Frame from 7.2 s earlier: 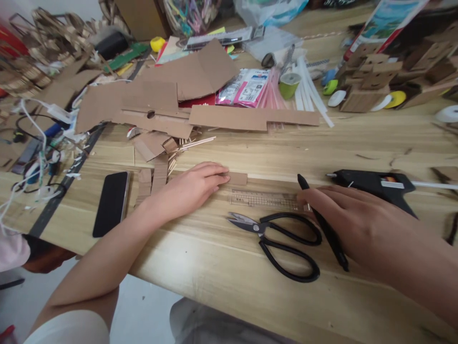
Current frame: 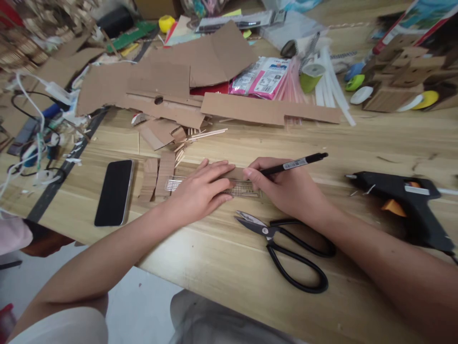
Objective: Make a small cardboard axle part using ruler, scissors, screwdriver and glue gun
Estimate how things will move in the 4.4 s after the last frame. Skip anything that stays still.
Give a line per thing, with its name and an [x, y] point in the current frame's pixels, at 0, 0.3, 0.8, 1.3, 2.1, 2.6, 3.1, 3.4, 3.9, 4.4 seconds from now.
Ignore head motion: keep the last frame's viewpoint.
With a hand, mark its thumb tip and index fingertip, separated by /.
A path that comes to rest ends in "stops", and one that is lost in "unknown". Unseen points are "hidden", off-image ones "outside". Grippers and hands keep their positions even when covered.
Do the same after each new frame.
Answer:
clear plastic ruler: [213, 186] [212, 186] [213, 187] [212, 200] [220, 201] [220, 201] [221, 191] [357, 77] [365, 80] [334, 84]
small cardboard strip: [235, 174] [235, 174] [235, 174] [237, 177] [321, 146] [240, 149] [204, 170] [239, 184] [259, 185] [261, 186]
black pen: [286, 166] [286, 166] [296, 161] [281, 184] hidden [301, 186] [310, 190] [318, 193] stops
left hand: [231, 197]/[232, 188] [231, 197]/[233, 188] [231, 196]/[233, 188] [229, 205]/[227, 198] [336, 153]/[300, 161] [264, 133]/[243, 138] [221, 161]/[199, 155] [251, 178]/[234, 161] [242, 161]/[250, 153] [247, 162]/[252, 159]
right hand: [244, 169]/[251, 184] [244, 169]/[251, 185] [244, 163]/[253, 181] [254, 181]/[250, 178] [335, 131]/[374, 112] [305, 169]/[277, 174] [241, 187]/[243, 190] [289, 151]/[305, 159] [279, 155]/[279, 164] [274, 154]/[272, 164]

